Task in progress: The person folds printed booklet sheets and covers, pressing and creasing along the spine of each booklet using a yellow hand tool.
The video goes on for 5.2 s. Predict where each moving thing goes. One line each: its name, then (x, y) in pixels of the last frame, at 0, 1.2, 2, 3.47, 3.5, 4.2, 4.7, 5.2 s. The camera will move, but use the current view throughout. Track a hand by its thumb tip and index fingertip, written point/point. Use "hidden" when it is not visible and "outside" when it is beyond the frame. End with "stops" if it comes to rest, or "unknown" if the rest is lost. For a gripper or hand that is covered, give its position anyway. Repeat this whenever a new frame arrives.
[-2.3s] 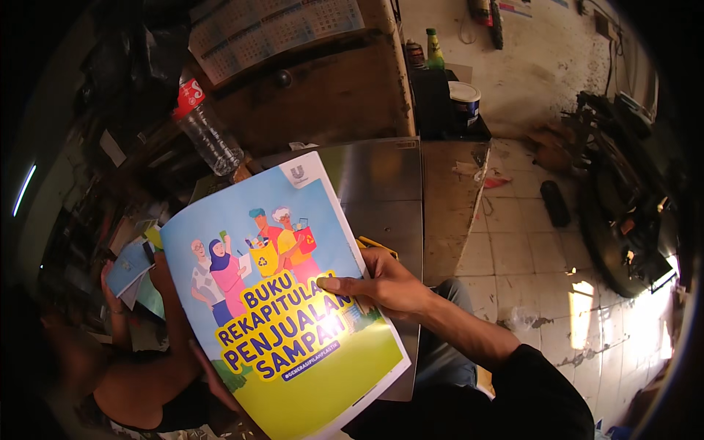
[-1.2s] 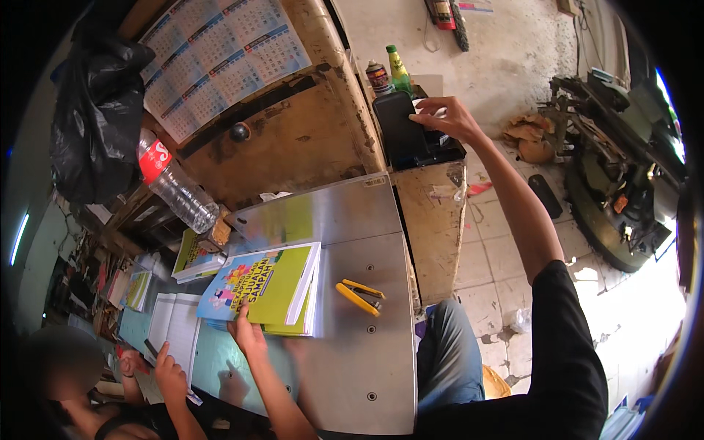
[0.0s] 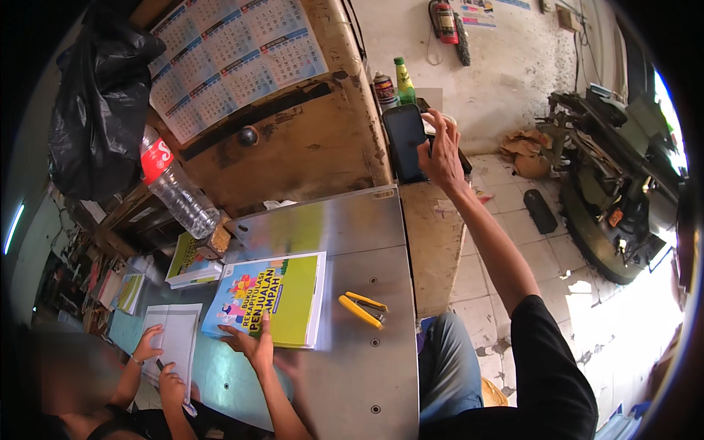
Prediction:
left hand: (268, 316)/(220, 327) (416, 356)/(411, 354) (435, 334)/(428, 334) (406, 327)/(397, 334) (422, 335)/(412, 340) (422, 328)/(412, 332) (420, 325)/(411, 327) (418, 324)/(406, 326)
right hand: (429, 144)/(432, 108) (429, 142)/(431, 107) (436, 129)/(441, 107) (433, 132)/(436, 109) (437, 133)/(442, 108) (446, 133)/(444, 109) (447, 125)/(446, 104) (449, 122)/(449, 113)

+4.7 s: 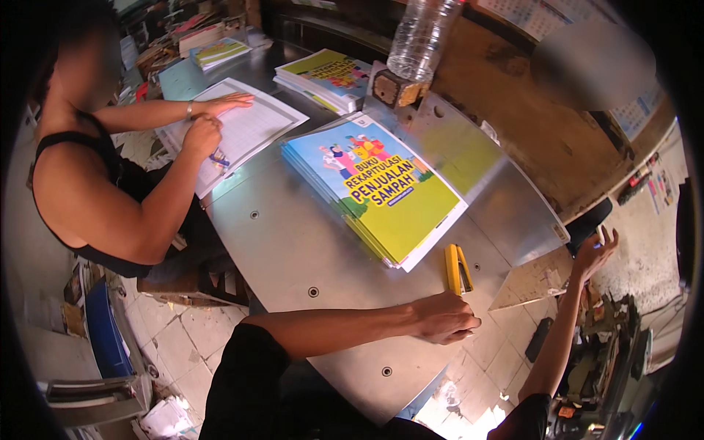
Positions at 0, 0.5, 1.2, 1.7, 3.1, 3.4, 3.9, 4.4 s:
left hand: (465, 333)/(458, 327) (463, 330)/(457, 323) (452, 252)/(448, 220) (420, 237)/(415, 196) (457, 302)/(475, 280) (452, 280)/(468, 260) (452, 290)/(471, 262) (453, 291)/(471, 263)
right hand: (600, 237)/(614, 228) (599, 236)/(606, 231) (601, 238)/(607, 234) (591, 241)/(607, 223) (597, 248)/(614, 242) (596, 246)/(611, 238) (599, 239)/(608, 237) (597, 221)/(600, 221)

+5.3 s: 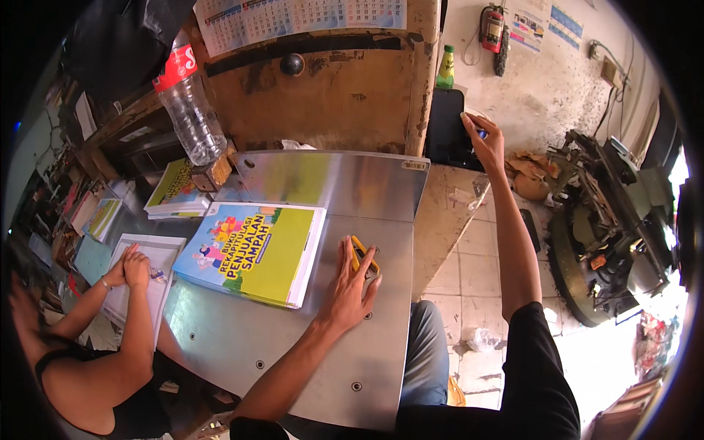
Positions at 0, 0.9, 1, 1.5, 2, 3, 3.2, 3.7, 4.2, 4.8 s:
left hand: (378, 281)/(371, 247) (378, 282)/(371, 249) (380, 282)/(373, 249) (386, 276)/(378, 248) (371, 258)/(361, 244) (206, 222)/(200, 187) (207, 221)/(200, 193) (192, 203)/(190, 195) (194, 221)/(194, 196) (178, 210)/(181, 205)
right hand: (463, 117)/(466, 115) (457, 122)/(466, 117) (456, 127)/(468, 117) (457, 129)/(471, 113) (371, 241)/(372, 223) (361, 259)/(368, 223) stops

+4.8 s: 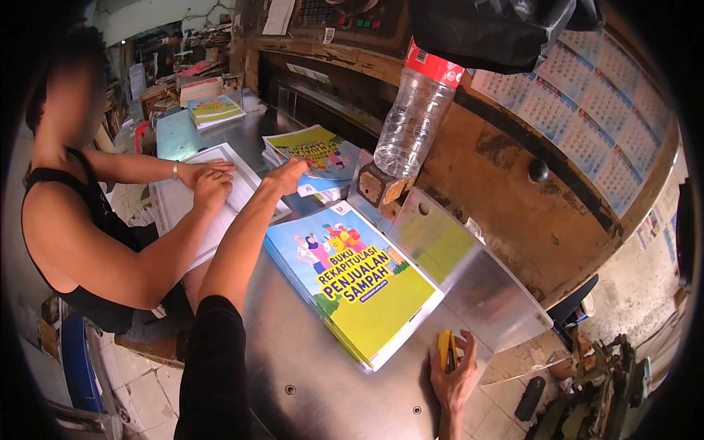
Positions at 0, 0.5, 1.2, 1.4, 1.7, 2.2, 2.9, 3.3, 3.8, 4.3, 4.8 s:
yellow stapler: (447, 351) (446, 353) (456, 389) (456, 389) (456, 389) (456, 389) (456, 389) (456, 389) (456, 389) (450, 391) outside
blue and green booklet with ledger pages: (312, 154) (286, 98) outside outside outside outside (356, 430) outside outside stops
left hand: (299, 172)/(306, 170) (249, 55)/(258, 45) outside/(355, 364) outside/(397, 403) outside/(378, 422) outside/(411, 434) (173, 338)/(181, 308) (219, 382)/(217, 365) outside/(368, 434) unknown
right hand: (437, 353)/(464, 331) (432, 355)/(460, 333) outside/(453, 409) outside/(438, 411) outside/(438, 425) outside/(429, 432) (489, 434)/(483, 423) outside (460, 375)/(476, 361) (457, 370)/(457, 353) outside/(404, 416)

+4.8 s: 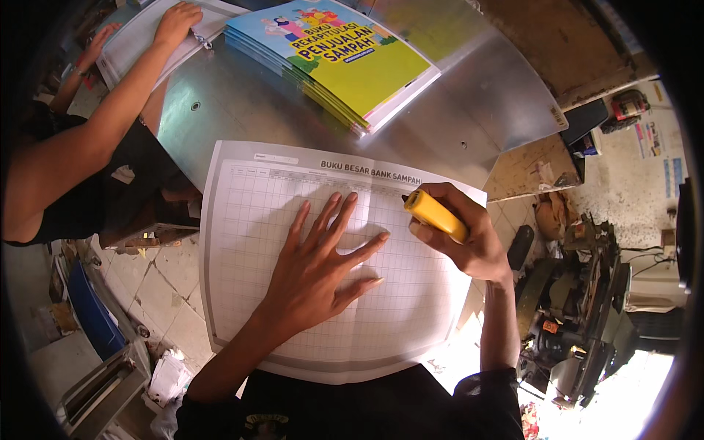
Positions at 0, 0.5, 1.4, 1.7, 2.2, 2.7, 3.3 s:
yellow stapler: (437, 217) (398, 232) (371, 231) (370, 232) (384, 225) (375, 230) (375, 232)
left hand: (373, 283)/(381, 235) (378, 272)/(357, 196) unknown
right hand: (415, 233)/(416, 195) (402, 243)/(392, 215) (401, 236)/(387, 217) (404, 234)/(388, 215) (402, 241)/(397, 214) (401, 234)/(388, 212) (407, 237)/(389, 216)

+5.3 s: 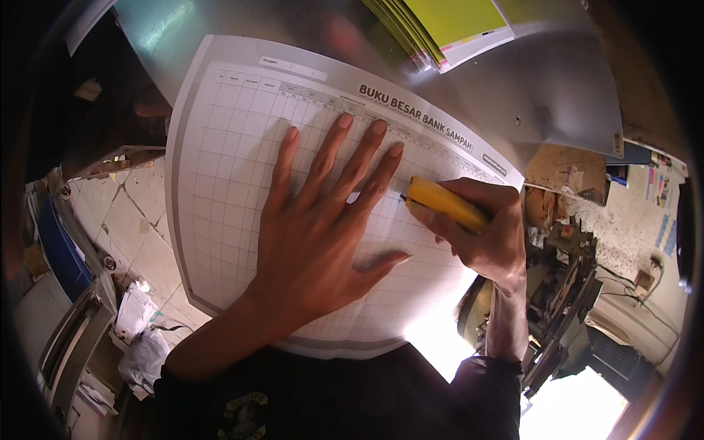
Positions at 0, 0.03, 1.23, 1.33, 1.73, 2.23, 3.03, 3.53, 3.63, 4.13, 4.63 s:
yellow stapler: (447, 205) (448, 203) (447, 192) (453, 171) (446, 214) (444, 211) (448, 213) (431, 221) (432, 223) (453, 201) (452, 193)
right hand: (422, 213)/(432, 192) (422, 210)/(433, 189) (423, 201)/(424, 183) (439, 174)/(437, 163) (430, 218)/(430, 187) (438, 212)/(430, 183) (433, 217)/(431, 186) (432, 228)/(421, 207) (427, 233)/(419, 213) (433, 210)/(435, 172) (430, 200)/(429, 170)

